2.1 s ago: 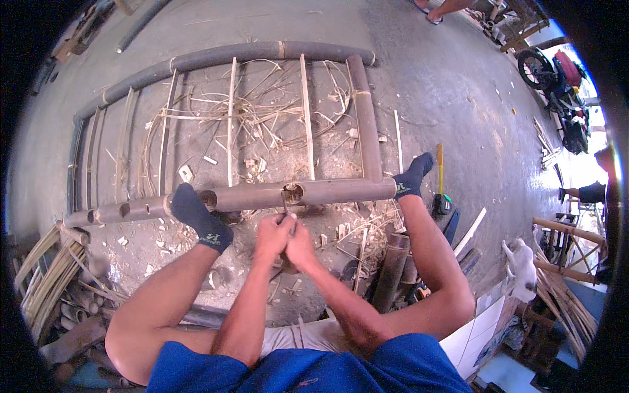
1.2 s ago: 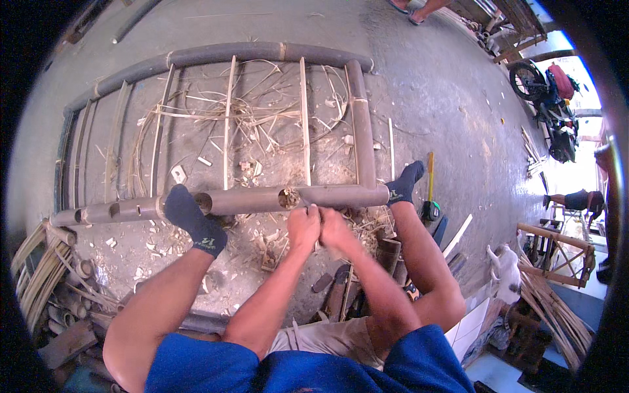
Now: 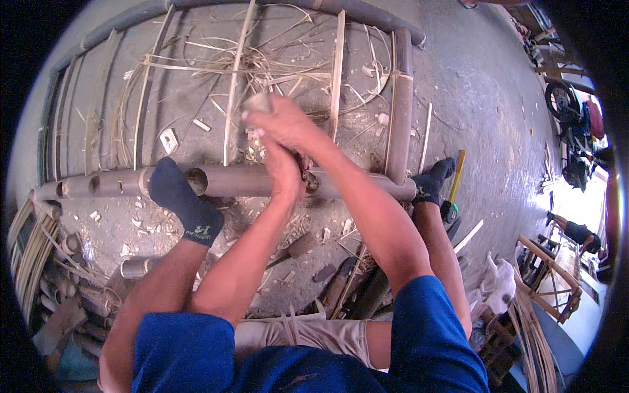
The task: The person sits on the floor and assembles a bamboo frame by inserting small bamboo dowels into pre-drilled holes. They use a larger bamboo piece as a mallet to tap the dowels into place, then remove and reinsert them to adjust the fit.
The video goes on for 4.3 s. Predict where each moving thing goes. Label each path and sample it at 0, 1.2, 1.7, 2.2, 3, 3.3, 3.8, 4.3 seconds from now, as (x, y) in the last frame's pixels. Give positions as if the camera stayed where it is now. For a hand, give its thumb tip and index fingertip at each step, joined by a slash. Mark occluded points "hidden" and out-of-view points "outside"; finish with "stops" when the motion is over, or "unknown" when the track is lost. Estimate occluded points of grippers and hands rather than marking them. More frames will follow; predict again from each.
short bamboo dowel: (267, 118) (374, 171) (288, 133) (365, 162) hidden hidden hidden hidden
curved carving knife: hidden hidden hidden hidden (315, 217) (323, 184) (414, 317) (469, 366)
left hand: (258, 128)/(298, 133) (360, 158)/(334, 184) (288, 139)/(290, 152) (360, 138)/(334, 154) (310, 195)/(277, 154) (301, 190)/(278, 154) (316, 207)/(357, 181) unknown
right hand: (251, 113)/(257, 112) (374, 145)/(372, 148) (268, 110)/(269, 115) (374, 147)/(407, 126) (304, 218)/(314, 207) (321, 204)/(333, 190) (420, 311)/(414, 305) (480, 361)/(482, 353)

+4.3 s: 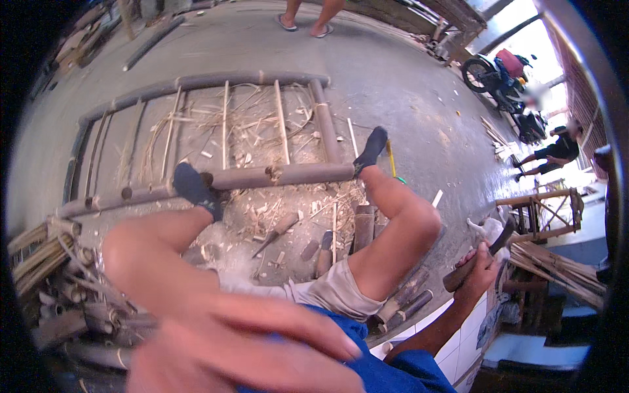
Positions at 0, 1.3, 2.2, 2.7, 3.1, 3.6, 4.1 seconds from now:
wooden-handled chisel: (279, 229) (256, 195) (93, 297) (78, 290) (150, 97) (269, 133) (268, 135)
large bamboo mallet tube: (364, 229) (364, 229) hidden hidden (359, 171) (336, 124) (324, 116)
left hand: (242, 342)/(290, 282) (262, 206)/(250, 196) (95, 287)/(89, 291) (86, 281)/(78, 281) (153, 98)/(152, 98) (283, 131)/(278, 136) (274, 131)/(273, 138)
right hand: (481, 243)/(480, 241) (361, 239)/(376, 236) (279, 223)/(297, 225) (298, 228)/(305, 223) (330, 238)/(332, 227) (340, 166)/(350, 155) (329, 153)/(343, 141)

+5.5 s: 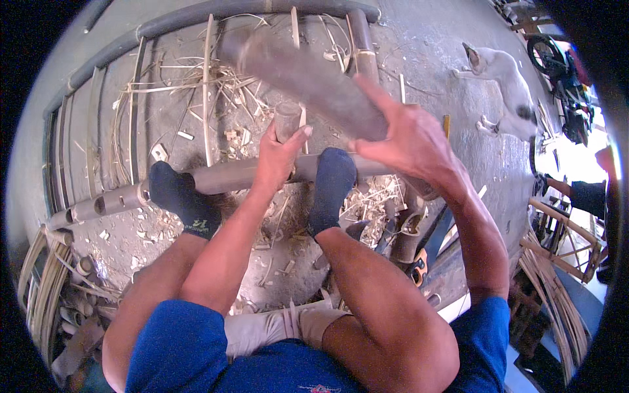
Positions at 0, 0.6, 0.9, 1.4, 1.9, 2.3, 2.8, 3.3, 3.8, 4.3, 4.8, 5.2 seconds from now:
wooden-handled chisel: (287, 125) (286, 139) (262, 125) (286, 121) (286, 123) (285, 129) (262, 120) (260, 117) (253, 119) (256, 120) stops
large bamboo mallet tube: (324, 96) (323, 130) (380, 105) (393, 110) (323, 109) (325, 116) (355, 96) (364, 104) (351, 83) (341, 64) (331, 39) (346, 33)
left hand: (308, 128)/(298, 118) (312, 137)/(299, 124) (287, 123)/(279, 127) (308, 125)/(298, 119) (308, 123)/(296, 116) (309, 131)/(297, 122) (284, 120)/(273, 119) (282, 112)/(274, 111) (274, 113)/(268, 113) (276, 114)/(270, 115) (274, 119)/(270, 118) (279, 124)/(272, 122)
right hand: (358, 128)/(368, 78) (365, 175)/(373, 113) (371, 158)/(407, 104) (385, 167)/(419, 114) (365, 168)/(374, 110) (369, 167)/(373, 110) (364, 176)/(396, 91) (370, 172)/(404, 101) (358, 146)/(390, 64) (347, 120)/(375, 38) (287, 49)/outside (299, 59)/outside

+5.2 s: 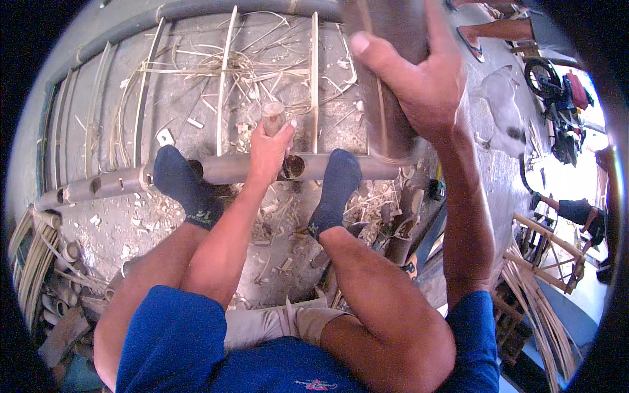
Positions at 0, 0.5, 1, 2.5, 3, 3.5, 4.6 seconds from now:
wooden-handled chisel: (273, 122) (272, 141) (278, 148) (298, 131) (293, 151) (276, 143) hidden
large bamboo mallet tube: (389, 54) (302, 125) (308, 131) (462, 121) (322, 140) (325, 134) (320, 154)
left hand: (294, 126)/(285, 123) (295, 137)/(286, 130) (293, 148)/(284, 142) (315, 139)/(306, 129) (318, 152)/(311, 138) (291, 143)/(284, 137) (318, 172)/(311, 154)
right hand: (348, 69)/(371, 8) (345, 168)/(352, 98) (359, 193)/(376, 118) (413, 158)/(450, 119) (367, 194)/(394, 134) (357, 209)/(383, 149) (353, 220)/(374, 155)

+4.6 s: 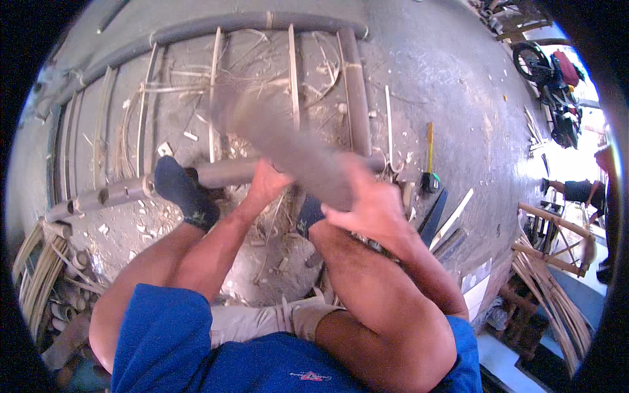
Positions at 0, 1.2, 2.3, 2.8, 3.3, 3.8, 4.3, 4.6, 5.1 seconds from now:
wooden-handled chisel: hidden (318, 159) (322, 158) (311, 171) (274, 146) (336, 172) (334, 196) (315, 199) (58, 186)
large bamboo mallet tube: (293, 149) (364, 143) (430, 145) (340, 168) (377, 151) (460, 163) (534, 367) (470, 256) (346, 242)
left hand: (303, 171)/(295, 155) (327, 167)/(317, 155) (332, 167)/(320, 150) (325, 174)/(315, 157) (291, 147)/(279, 140) (335, 188)/(332, 163) (329, 205)/(336, 181) (306, 208)/(320, 187) (70, 185)/(68, 176)
right hand: (330, 208)/(344, 145) (355, 213)/(380, 167) (392, 211)/(417, 176) (355, 231)/(378, 193) (362, 221)/(386, 182) (415, 218)/(438, 191) (515, 377)/(543, 341) (435, 303)/(437, 264) (356, 249)/(336, 248)

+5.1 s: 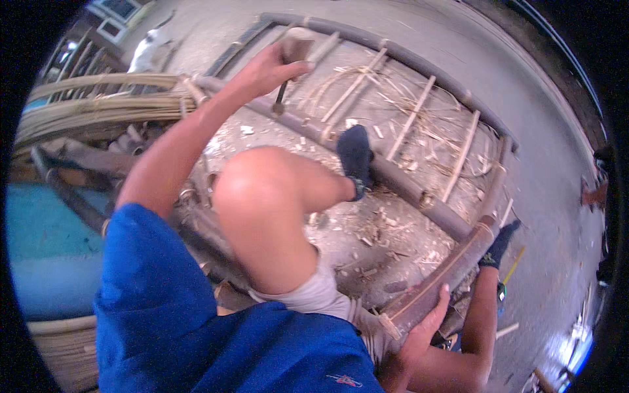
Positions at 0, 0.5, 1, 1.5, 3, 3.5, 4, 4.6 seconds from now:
wooden-handled chisel: (293, 57) (187, 169) (194, 81) (426, 229) (421, 230) (426, 222) (428, 232) hidden
large bamboo mallet tube: (442, 278) (448, 273) (466, 309) (487, 290) (461, 281) (438, 251) (449, 270) (426, 247)
left hand: (311, 68)/(301, 63) (195, 162)/(190, 162) (215, 81)/(210, 72) (414, 233)/(438, 227) (418, 237)/(433, 229) (433, 234)/(440, 222) (422, 239)/(437, 229) (428, 235)/(441, 223)
right hand: (448, 285)/(429, 280) (452, 284)/(436, 280) (464, 323)/(440, 300) (431, 312)/(453, 296) (399, 284)/(428, 273) (407, 268)/(427, 265) (410, 291)/(430, 286) (395, 270)/(416, 266)

